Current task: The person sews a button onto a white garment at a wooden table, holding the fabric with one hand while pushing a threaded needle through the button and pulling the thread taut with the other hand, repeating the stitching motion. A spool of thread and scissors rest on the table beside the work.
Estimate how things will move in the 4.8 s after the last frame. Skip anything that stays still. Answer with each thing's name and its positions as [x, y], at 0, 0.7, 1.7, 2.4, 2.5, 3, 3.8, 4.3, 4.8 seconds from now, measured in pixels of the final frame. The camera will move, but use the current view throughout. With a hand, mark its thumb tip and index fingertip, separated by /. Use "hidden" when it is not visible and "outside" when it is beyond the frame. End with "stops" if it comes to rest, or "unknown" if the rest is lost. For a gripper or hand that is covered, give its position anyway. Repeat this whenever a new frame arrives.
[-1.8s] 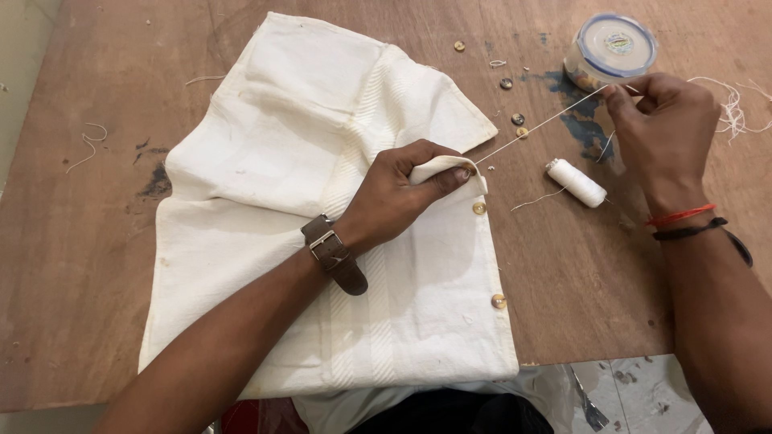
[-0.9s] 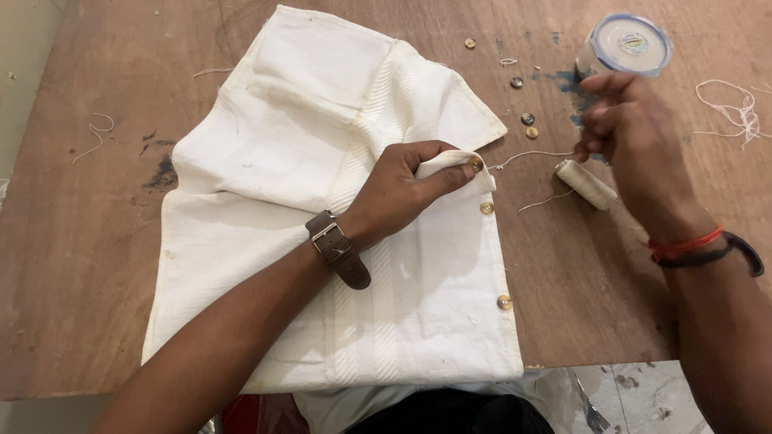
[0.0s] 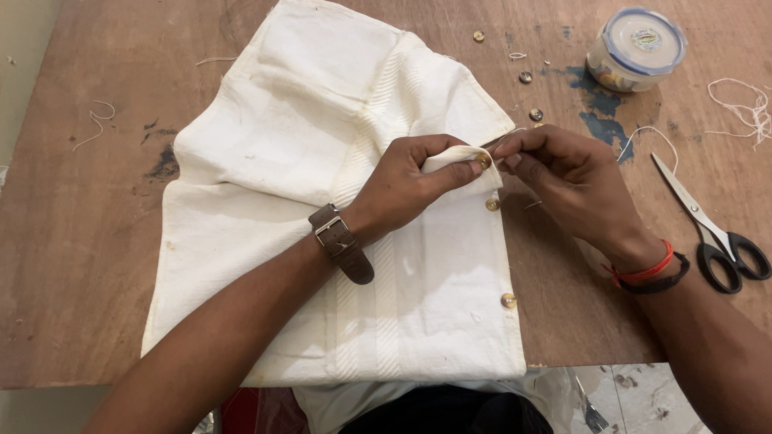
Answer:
needle with white thread: [501, 157] [499, 159] [498, 156] [498, 158] [498, 158] [497, 156] [495, 163] [488, 170] [494, 160]
right hand: [513, 164]/[500, 154] [508, 166]/[493, 158] [505, 168]/[494, 157] [514, 159]/[504, 150] [513, 160]/[501, 151] [502, 170]/[491, 160] [496, 171]/[498, 150] [498, 187]/[501, 179] [501, 170]/[510, 152]

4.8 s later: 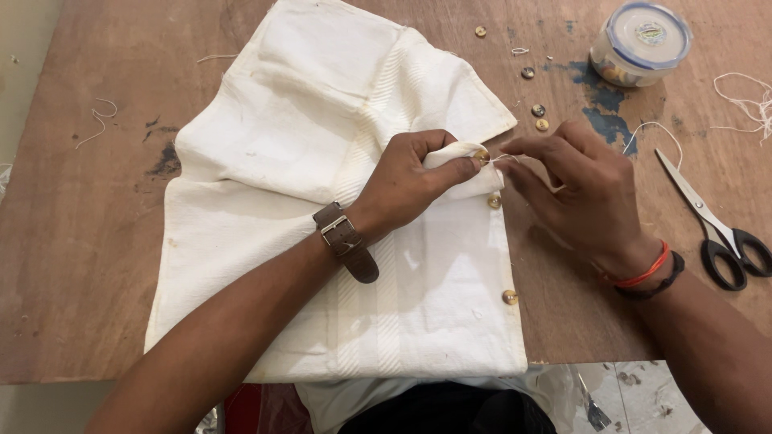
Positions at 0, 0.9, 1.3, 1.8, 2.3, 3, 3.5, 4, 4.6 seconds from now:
needle with white thread: [497, 158] [492, 162] [504, 161] [594, 104] [607, 97] [591, 106] [513, 161] [520, 151] [504, 162]
left hand: [476, 165]/[480, 162] [475, 164]/[474, 165] [475, 165]/[474, 166] [475, 165]/[472, 170] [473, 166]/[469, 173] [472, 164]/[470, 171] [473, 166]/[466, 176] [475, 167]/[473, 172] [477, 170]/[476, 174]
right hand: [504, 168]/[514, 150] [496, 174]/[506, 155] [513, 165]/[526, 159] [598, 97]/[611, 103] [622, 83]/[624, 97] [588, 99]/[594, 91] [519, 152]/[529, 147] [536, 160]/[549, 141] [517, 162]/[509, 145]

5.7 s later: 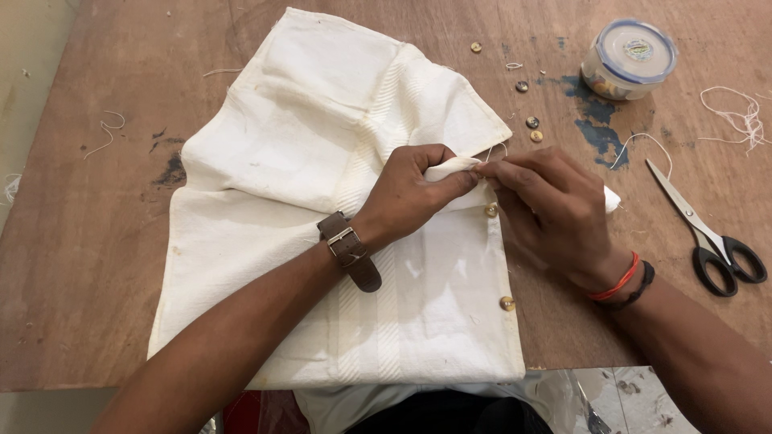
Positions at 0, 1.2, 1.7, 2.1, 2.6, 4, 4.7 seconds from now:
needle with white thread: [485, 165] [489, 175] [497, 167] [493, 154] [503, 148] [547, 133] [498, 167]
right hand: [494, 182]/[483, 162] [478, 189]/[514, 180] [502, 161]/[526, 164] [496, 163]/[486, 162] [517, 144]/[509, 149] [543, 130]/[552, 127] [503, 173]/[500, 164]

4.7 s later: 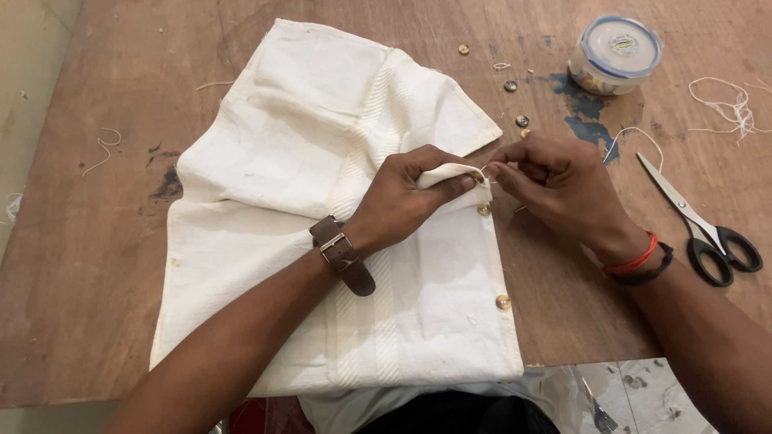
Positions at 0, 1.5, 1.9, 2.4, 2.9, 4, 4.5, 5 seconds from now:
needle with white thread: [490, 168] [575, 108] [568, 114] [518, 148] [493, 170] stops
right hand: [494, 173]/[491, 165] [571, 118]/[581, 119] [561, 121]/[571, 120] [535, 144]/[520, 148] [505, 169]/[492, 163] [504, 172]/[490, 164] [505, 171]/[492, 164] [490, 181]/[476, 167]

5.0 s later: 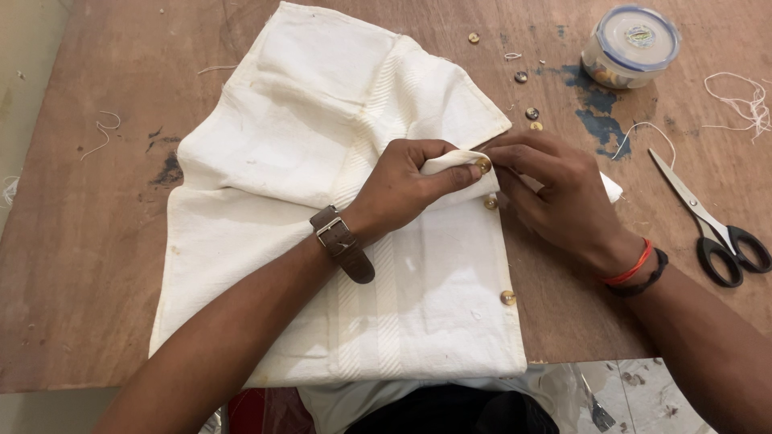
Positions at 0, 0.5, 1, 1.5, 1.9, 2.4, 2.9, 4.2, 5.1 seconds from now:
needle with white thread: [492, 163] [491, 163] [489, 170] [490, 176] [496, 164] [565, 105] [486, 167] [512, 147] [486, 163]
right hand: [496, 173]/[481, 158] [500, 166]/[497, 151] [483, 183]/[484, 166] [501, 185]/[509, 177] [495, 179]/[498, 155] [569, 104]/[577, 107] [490, 176]/[498, 159] [529, 151]/[536, 130] [502, 161]/[492, 136]

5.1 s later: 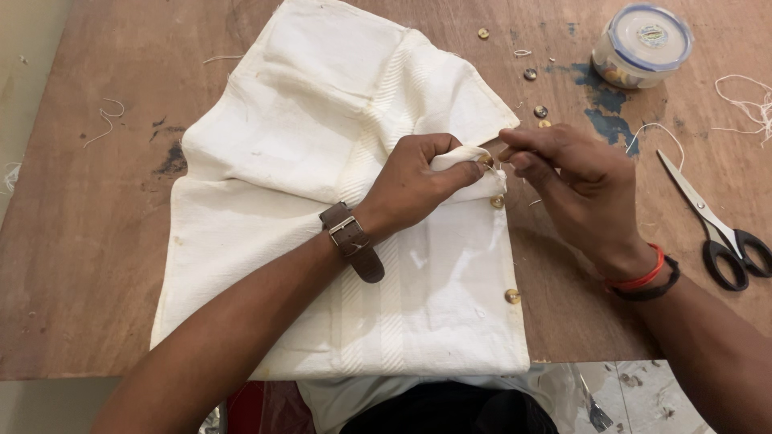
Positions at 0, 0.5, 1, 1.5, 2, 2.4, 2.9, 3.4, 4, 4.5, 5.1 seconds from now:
needle with white thread: [499, 163] [495, 161] [485, 162] [496, 162] [486, 162] [488, 162] [491, 161] [494, 159] [504, 146] [506, 150] [536, 139]
brown and gold button: [485, 160] [487, 160] [480, 160] [489, 161] [483, 161] [485, 160] [486, 159] [492, 159] [494, 165] [497, 167] [499, 171]
left hand: [481, 168]/[478, 172] [483, 168]/[482, 172] [483, 168]/[483, 171] [486, 170]/[485, 170] [487, 170]/[486, 173] [481, 172]/[486, 174] [483, 170]/[484, 169] [484, 169]/[490, 160] [487, 173]/[494, 159] [489, 175]/[494, 167] [491, 179]/[494, 171]
right hand: [516, 161]/[506, 136] [504, 162]/[494, 135] [490, 175]/[481, 146] [507, 161]/[498, 134] [495, 172]/[485, 145] [490, 183]/[473, 152] [493, 171]/[485, 143] [484, 175]/[509, 134] [506, 149]/[498, 155] [514, 149]/[504, 160] [556, 126]/[545, 130]

